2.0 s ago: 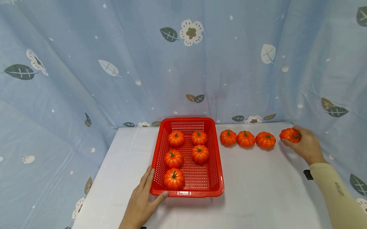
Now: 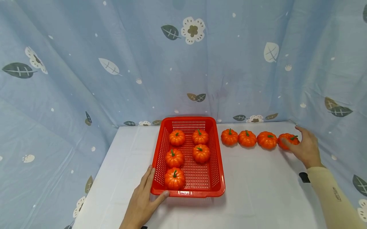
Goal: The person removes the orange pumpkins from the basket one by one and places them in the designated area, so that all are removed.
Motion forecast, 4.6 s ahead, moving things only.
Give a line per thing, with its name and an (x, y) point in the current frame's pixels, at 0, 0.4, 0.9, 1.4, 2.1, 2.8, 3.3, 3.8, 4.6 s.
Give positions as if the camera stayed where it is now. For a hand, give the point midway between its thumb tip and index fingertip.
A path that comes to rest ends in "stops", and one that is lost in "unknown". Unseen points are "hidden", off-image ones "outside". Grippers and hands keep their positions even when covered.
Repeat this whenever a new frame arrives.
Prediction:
right hand: (292, 133) (279, 128) (235, 137) (206, 147) (179, 154) (168, 172) (171, 179) (171, 184) (170, 181)

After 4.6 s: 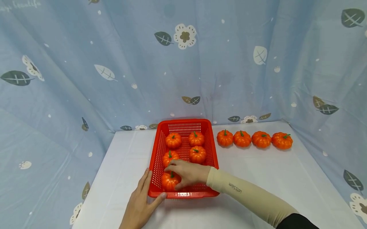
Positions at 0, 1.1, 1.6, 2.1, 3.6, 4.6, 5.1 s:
small orange pumpkin: (171, 181) (190, 148) (226, 137) (237, 145) (245, 154) stops
right hand: (167, 183) (189, 150) (226, 138) (236, 146) (245, 155) (223, 146) (204, 153)

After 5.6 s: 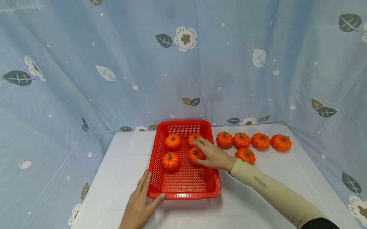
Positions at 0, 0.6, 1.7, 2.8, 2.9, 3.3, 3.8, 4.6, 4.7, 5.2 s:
small orange pumpkin: (196, 156) (196, 157) (193, 155) (199, 143) (204, 142) (218, 141) (243, 138) (268, 148) (270, 150) (267, 155)
right hand: (191, 154) (189, 158) (188, 157) (196, 145) (200, 144) (215, 143) (243, 138) (267, 149) (268, 151) (265, 156)

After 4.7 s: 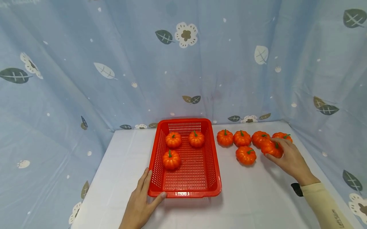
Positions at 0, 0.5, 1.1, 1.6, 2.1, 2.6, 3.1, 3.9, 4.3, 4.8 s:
small orange pumpkin: (271, 148) (268, 154) stops
right hand: (270, 150) (266, 154) (264, 154) (265, 149) (249, 143) (217, 146) (198, 139) (189, 137) (190, 140) (189, 141)

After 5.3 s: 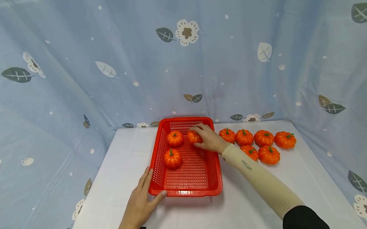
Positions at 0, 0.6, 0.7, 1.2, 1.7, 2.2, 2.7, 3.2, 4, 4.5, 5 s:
small orange pumpkin: (195, 137) (207, 138) (212, 139) (229, 146) (230, 164) (229, 168) (227, 170) stops
right hand: (190, 138) (203, 140) (208, 141) (226, 148) (228, 167) (226, 169) (225, 169) (227, 162) (211, 157) (199, 153) (179, 149)

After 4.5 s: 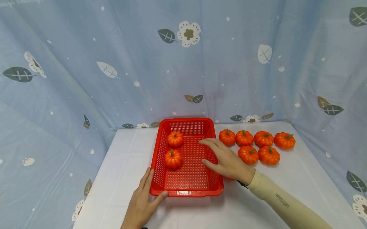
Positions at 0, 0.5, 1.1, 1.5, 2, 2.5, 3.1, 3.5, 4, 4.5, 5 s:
small orange pumpkin: (173, 159) (173, 159) (173, 159) (173, 159) (172, 159) (172, 159) (172, 159) (171, 154) (181, 144) (203, 136) (226, 141)
right hand: (200, 153) (181, 149) (166, 146) (168, 154) (167, 158) (167, 162) (166, 162) (166, 157) (177, 146) (200, 140) (225, 146)

